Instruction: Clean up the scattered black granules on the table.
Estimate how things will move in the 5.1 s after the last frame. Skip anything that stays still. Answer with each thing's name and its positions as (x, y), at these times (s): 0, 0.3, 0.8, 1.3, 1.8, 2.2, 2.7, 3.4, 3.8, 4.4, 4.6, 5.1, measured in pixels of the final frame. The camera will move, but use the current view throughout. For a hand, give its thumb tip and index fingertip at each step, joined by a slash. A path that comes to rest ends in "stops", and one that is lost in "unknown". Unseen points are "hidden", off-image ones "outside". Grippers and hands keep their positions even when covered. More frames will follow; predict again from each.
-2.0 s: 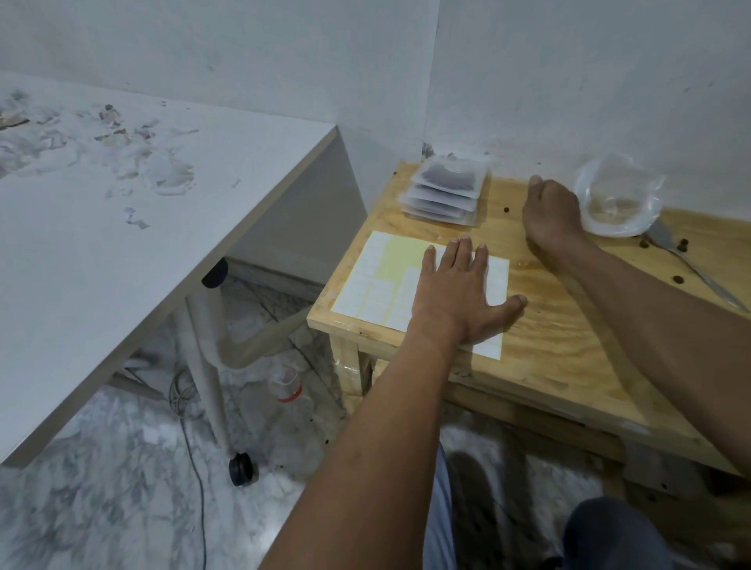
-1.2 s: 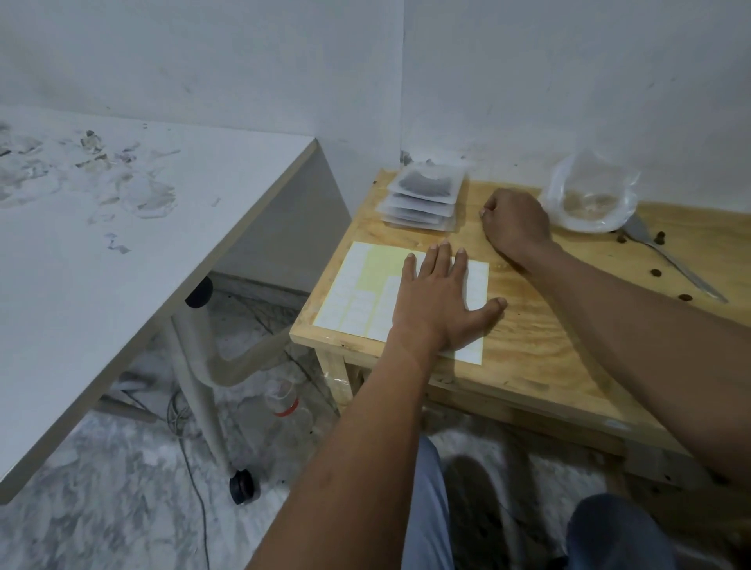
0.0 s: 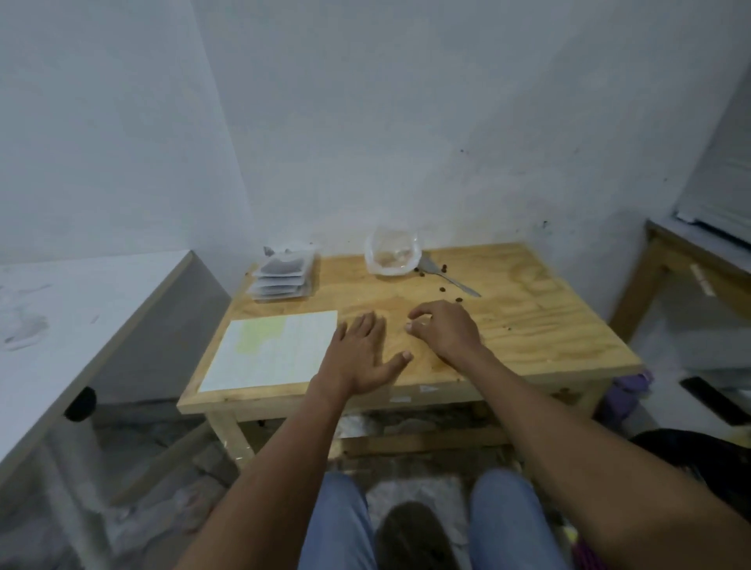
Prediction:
left hand: (408, 351)/(380, 314) (409, 351)/(380, 314) (407, 351)/(381, 314) (408, 348)/(382, 316) (416, 335)/(380, 314) (423, 330)/(383, 290) stops
right hand: (405, 323)/(410, 315) (405, 319)/(414, 323) (467, 282)/(465, 289) (454, 299)/(462, 304) (467, 289)/(460, 286) (441, 279)/(445, 290) (448, 273)/(452, 290) (419, 272)/(427, 268) (427, 265)/(430, 277) (452, 243)/(451, 269) (442, 264)/(449, 271) (450, 265)/(454, 275)

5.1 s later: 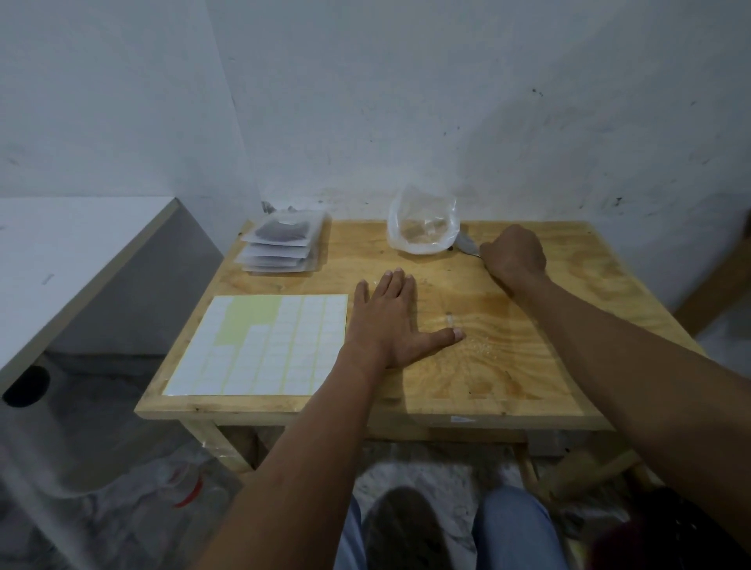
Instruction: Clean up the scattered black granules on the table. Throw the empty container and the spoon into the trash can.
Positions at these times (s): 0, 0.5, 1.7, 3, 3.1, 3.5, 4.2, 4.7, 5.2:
clear plastic bag container: (424, 222) (424, 222) (424, 222) (424, 222) (424, 222) (424, 222) (539, 204) outside outside
black granules: (484, 250) (484, 250) hidden hidden (475, 236) (487, 257) hidden hidden hidden
left hand: (459, 330)/(408, 271) (459, 329)/(409, 271) (458, 328)/(407, 271) (459, 327)/(407, 269) (458, 327)/(408, 270) (412, 225)/(401, 211) (523, 227)/(516, 204) outside outside
right hand: (493, 247)/(499, 260) (516, 231)/(510, 230) (463, 234)/(461, 260) (468, 235)/(463, 247) (483, 238)/(471, 238) (490, 235)/(482, 238) (597, 245)/(603, 262) outside outside

